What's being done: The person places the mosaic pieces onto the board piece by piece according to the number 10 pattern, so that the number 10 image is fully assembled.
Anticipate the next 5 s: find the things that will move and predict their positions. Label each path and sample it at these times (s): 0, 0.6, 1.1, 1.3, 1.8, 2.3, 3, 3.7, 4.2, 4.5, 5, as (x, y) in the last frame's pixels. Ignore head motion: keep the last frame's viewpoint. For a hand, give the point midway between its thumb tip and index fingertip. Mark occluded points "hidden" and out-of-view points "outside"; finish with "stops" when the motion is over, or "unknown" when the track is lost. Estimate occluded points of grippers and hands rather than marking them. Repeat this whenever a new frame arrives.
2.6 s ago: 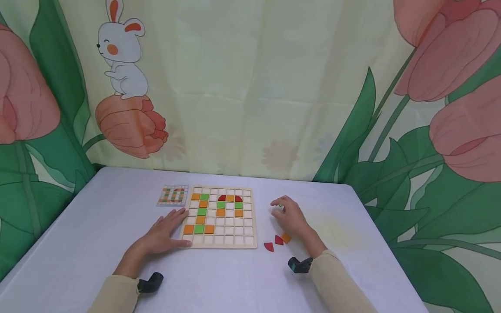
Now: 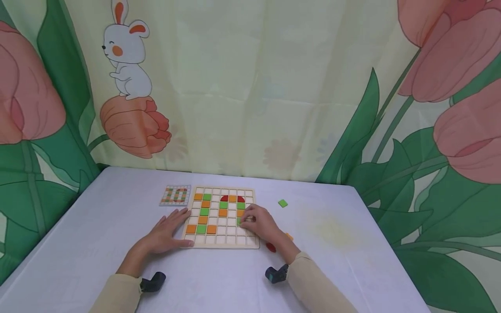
green square tile: (283, 203) (283, 203) (282, 204) (282, 204) (262, 205) (238, 218) (221, 220) stops
right hand: (242, 224) (277, 207) (285, 205) (285, 205) (264, 205) (239, 218) (223, 224) (256, 225) (279, 239) (279, 240) (274, 237)

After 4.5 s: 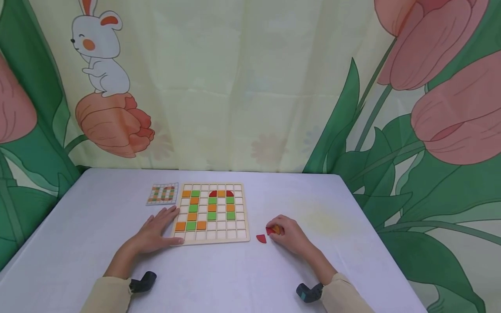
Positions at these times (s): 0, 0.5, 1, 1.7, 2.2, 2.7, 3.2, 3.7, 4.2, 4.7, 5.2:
red quarter-circle tile: (270, 231) (265, 229) (261, 227) (257, 227) (246, 224) (216, 226) (211, 225) stops
orange square tile: (278, 230) (278, 230) (278, 230) (278, 230) (278, 230) (278, 230) (278, 230) (278, 230) (278, 229) (279, 229) (266, 226)
right hand: (269, 233) (264, 230) (261, 228) (258, 230) (249, 227) (220, 229) (214, 227) (237, 222) (269, 224) (279, 231) (267, 227)

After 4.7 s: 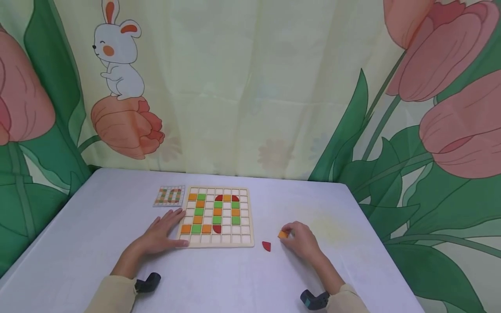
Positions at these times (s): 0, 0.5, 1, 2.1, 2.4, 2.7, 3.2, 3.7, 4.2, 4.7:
orange square tile: (283, 235) (271, 231) (245, 228) (226, 229) stops
red quarter-circle tile: (267, 246) (267, 246) (267, 246) (267, 246) (267, 246) (266, 244) (268, 242) (265, 238) (250, 227) (236, 229)
right hand: (284, 237) (272, 232) (246, 230) (240, 233) (255, 237) (267, 244) (266, 243) (263, 241) (246, 230) (237, 229)

